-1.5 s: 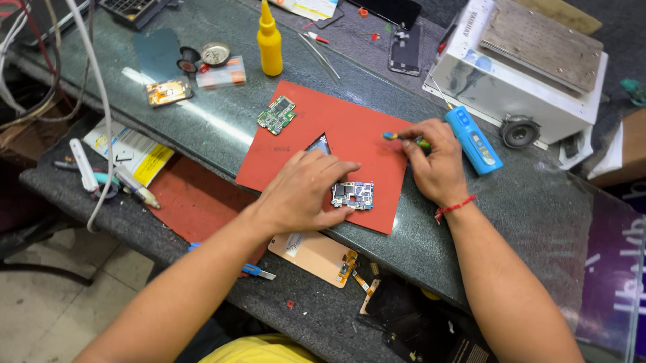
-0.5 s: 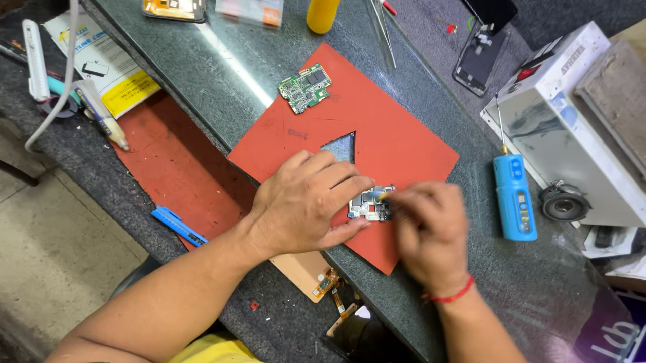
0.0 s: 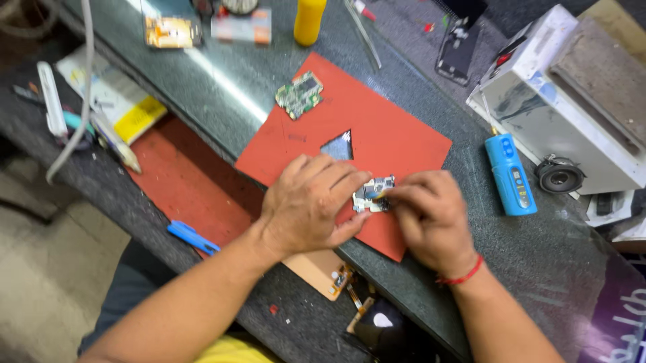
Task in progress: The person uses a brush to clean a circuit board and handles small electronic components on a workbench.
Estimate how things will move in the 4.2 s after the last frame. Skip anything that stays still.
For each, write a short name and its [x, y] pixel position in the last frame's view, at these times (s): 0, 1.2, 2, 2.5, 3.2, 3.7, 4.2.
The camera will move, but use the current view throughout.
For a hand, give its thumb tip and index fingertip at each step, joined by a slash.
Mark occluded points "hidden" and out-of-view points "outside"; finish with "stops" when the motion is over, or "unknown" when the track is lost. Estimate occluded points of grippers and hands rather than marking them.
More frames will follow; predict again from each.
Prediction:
blue and yellow toothbrush: [386, 195] [403, 180] [399, 187] [385, 202] [366, 195] [372, 196] [370, 172]
blue circuit board: [373, 196] [372, 192] [371, 188] [372, 186] [363, 187] [366, 179] [362, 184]
left hand: [363, 217]/[366, 177] [352, 206]/[351, 187] [350, 205]/[347, 185] [353, 207]/[349, 187] [354, 210]/[351, 170] [356, 206]/[352, 169] [355, 207]/[351, 161]
right hand: [399, 204]/[392, 196] [407, 192]/[401, 185] [410, 194]/[403, 186] [404, 208]/[395, 198] [387, 197]/[377, 188] [388, 198]/[378, 189] [379, 186]/[367, 178]

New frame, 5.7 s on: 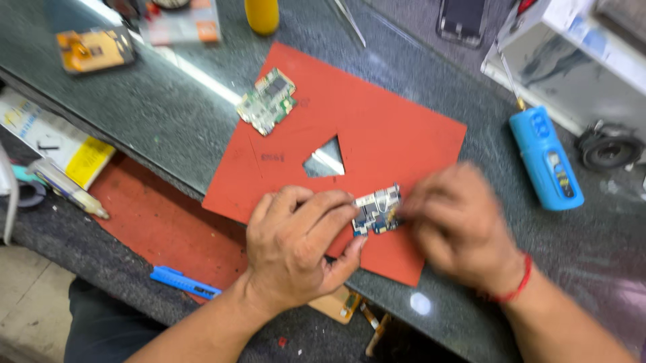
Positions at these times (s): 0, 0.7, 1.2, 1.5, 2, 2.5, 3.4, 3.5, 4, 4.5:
blue and yellow toothbrush: [398, 213] [401, 217] [410, 210] [406, 219] [402, 205] [409, 198] [388, 217] [403, 210] [409, 201] [383, 220]
blue circuit board: [376, 211] [384, 209] [388, 210] [389, 211] [391, 214] [392, 216] [382, 222] [382, 226] [385, 221] [382, 217]
left hand: [359, 240]/[353, 208] [364, 240]/[359, 210] [368, 240]/[362, 208] [370, 240]/[363, 210] [370, 244]/[365, 213] [378, 251]/[361, 216] [364, 245]/[357, 207] [365, 247]/[356, 211] [360, 239]/[354, 214] [362, 239]/[356, 204]
right hand: [426, 210]/[412, 203] [431, 222]/[419, 214] [424, 225]/[415, 213] [423, 227]/[417, 214] [421, 224]/[408, 214] [419, 224]/[408, 213] [417, 236]/[394, 221] [420, 223]/[405, 212] [422, 217]/[411, 207] [402, 232]/[390, 220]

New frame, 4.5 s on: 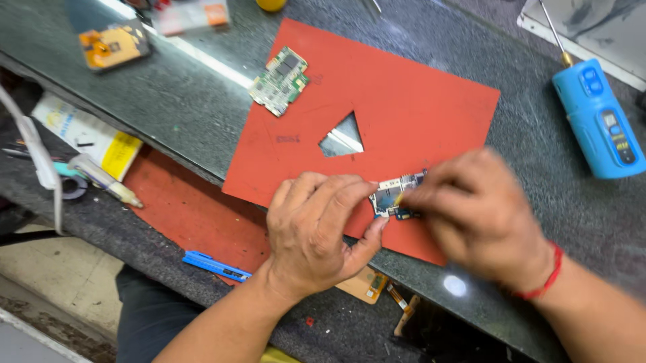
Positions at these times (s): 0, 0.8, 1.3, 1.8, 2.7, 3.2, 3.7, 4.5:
blue and yellow toothbrush: [403, 200] [391, 204] [406, 203] [414, 171] [424, 164] [423, 166] [415, 180] [432, 171]
blue circuit board: [399, 198] [397, 190] [393, 194] [389, 190] [394, 187] [396, 183] [399, 193] [401, 198]
right hand: [426, 211]/[410, 200] [423, 198]/[406, 193] [438, 202]/[417, 194] [428, 187]/[412, 181] [439, 170]/[426, 161] [438, 184]/[423, 174] [435, 196]/[422, 184] [444, 192]/[431, 181]

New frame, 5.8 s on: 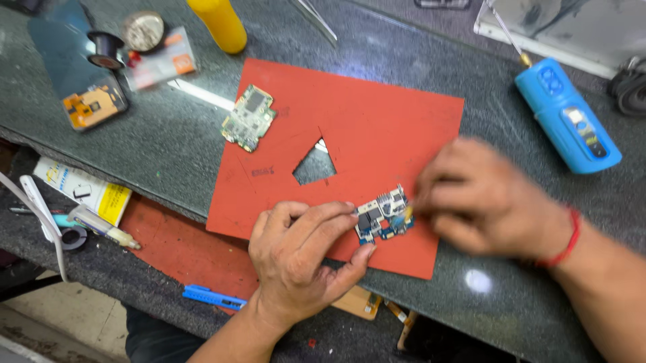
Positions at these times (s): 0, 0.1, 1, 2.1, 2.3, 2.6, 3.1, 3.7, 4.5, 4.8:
blue and yellow toothbrush: [411, 213] [418, 213] [384, 213] [375, 206] [372, 200] [431, 143] [427, 146] [411, 159] [365, 200] [368, 189]
blue circuit board: [383, 216] [382, 216] [380, 213] [369, 217] [369, 218] [377, 213] [365, 214] [365, 211] [359, 203] [358, 202]
left hand: [366, 244]/[352, 218] [367, 246]/[353, 220] [368, 240]/[351, 211] [368, 239]/[341, 200] [369, 240]/[340, 200] [378, 246]/[346, 207] [375, 256]/[348, 209] [364, 239]/[346, 206] [361, 231]/[341, 196] [362, 230]/[337, 195]
right hand: [434, 224]/[421, 216] [443, 216]/[426, 209] [418, 214]/[403, 204] [389, 215]/[370, 203] [399, 209]/[378, 197] [430, 141]/[422, 134] [427, 150]/[412, 138] [435, 164]/[401, 152] [396, 203]/[374, 196] [393, 203]/[359, 198]

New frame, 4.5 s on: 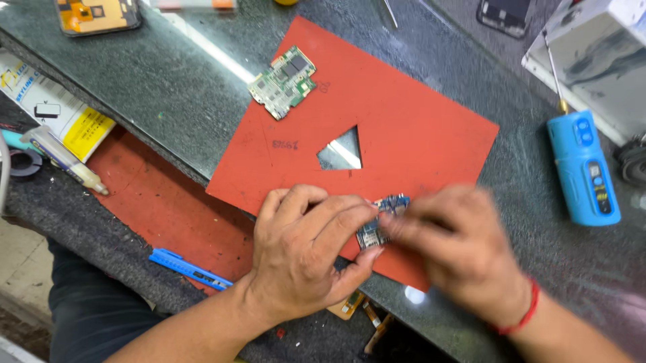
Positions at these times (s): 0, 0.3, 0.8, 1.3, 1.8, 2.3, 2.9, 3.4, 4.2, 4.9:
blue and yellow toothbrush: [382, 217] [389, 208] [384, 218] [390, 232] [396, 245] [392, 249] [431, 218] [427, 204] [422, 214] [452, 209]
left hand: [373, 249]/[371, 208] [373, 248]/[367, 206] [375, 250]/[369, 210] [358, 253]/[371, 209] [366, 252]/[373, 211] [363, 248]/[370, 221] [365, 246]/[367, 221] [364, 248]/[365, 223] [373, 254]/[367, 222] [370, 250]/[368, 218]
right hand: [409, 231]/[395, 218] [407, 230]/[381, 215] [414, 226]/[391, 219] [419, 238]/[401, 228] [422, 246]/[403, 241] [427, 249]/[407, 243] [449, 229]/[424, 227] [452, 220]/[425, 211] [458, 222]/[429, 205] [460, 215]/[454, 196]

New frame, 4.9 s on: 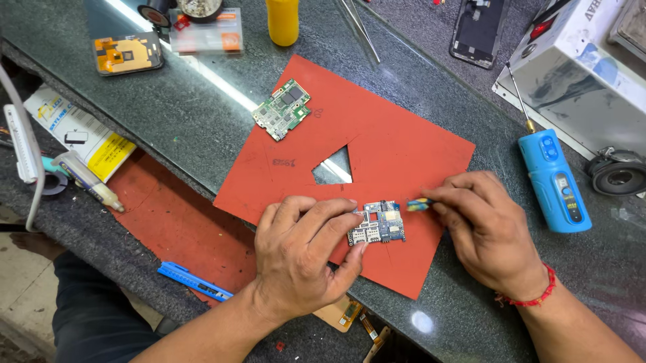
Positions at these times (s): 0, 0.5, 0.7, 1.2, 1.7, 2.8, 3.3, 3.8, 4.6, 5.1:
blue and yellow toothbrush: [430, 204] [401, 219] [399, 217] [386, 228] [405, 220] [414, 224] [418, 212] [389, 209] [369, 236] [378, 233]
blue circuit board: [376, 224] [376, 216] [375, 216] [377, 219] [382, 217] [385, 225] [386, 220] [386, 217] [380, 207] [379, 207]
left hand: [361, 245]/[356, 215] [362, 242]/[355, 213] [363, 241]/[356, 212] [361, 247]/[356, 215] [362, 243]/[362, 214] [363, 248]/[364, 219] [364, 246]/[362, 218] [368, 242]/[364, 208] [365, 244]/[362, 202] [363, 242]/[359, 205]
right hand: [439, 208]/[429, 191] [424, 233]/[400, 217] [425, 227]/[402, 219] [413, 239]/[391, 226] [424, 235]/[406, 227] [422, 239]/[406, 228] [423, 225]/[408, 223] [406, 230]/[382, 211] [385, 247]/[373, 230] [394, 233]/[391, 227]

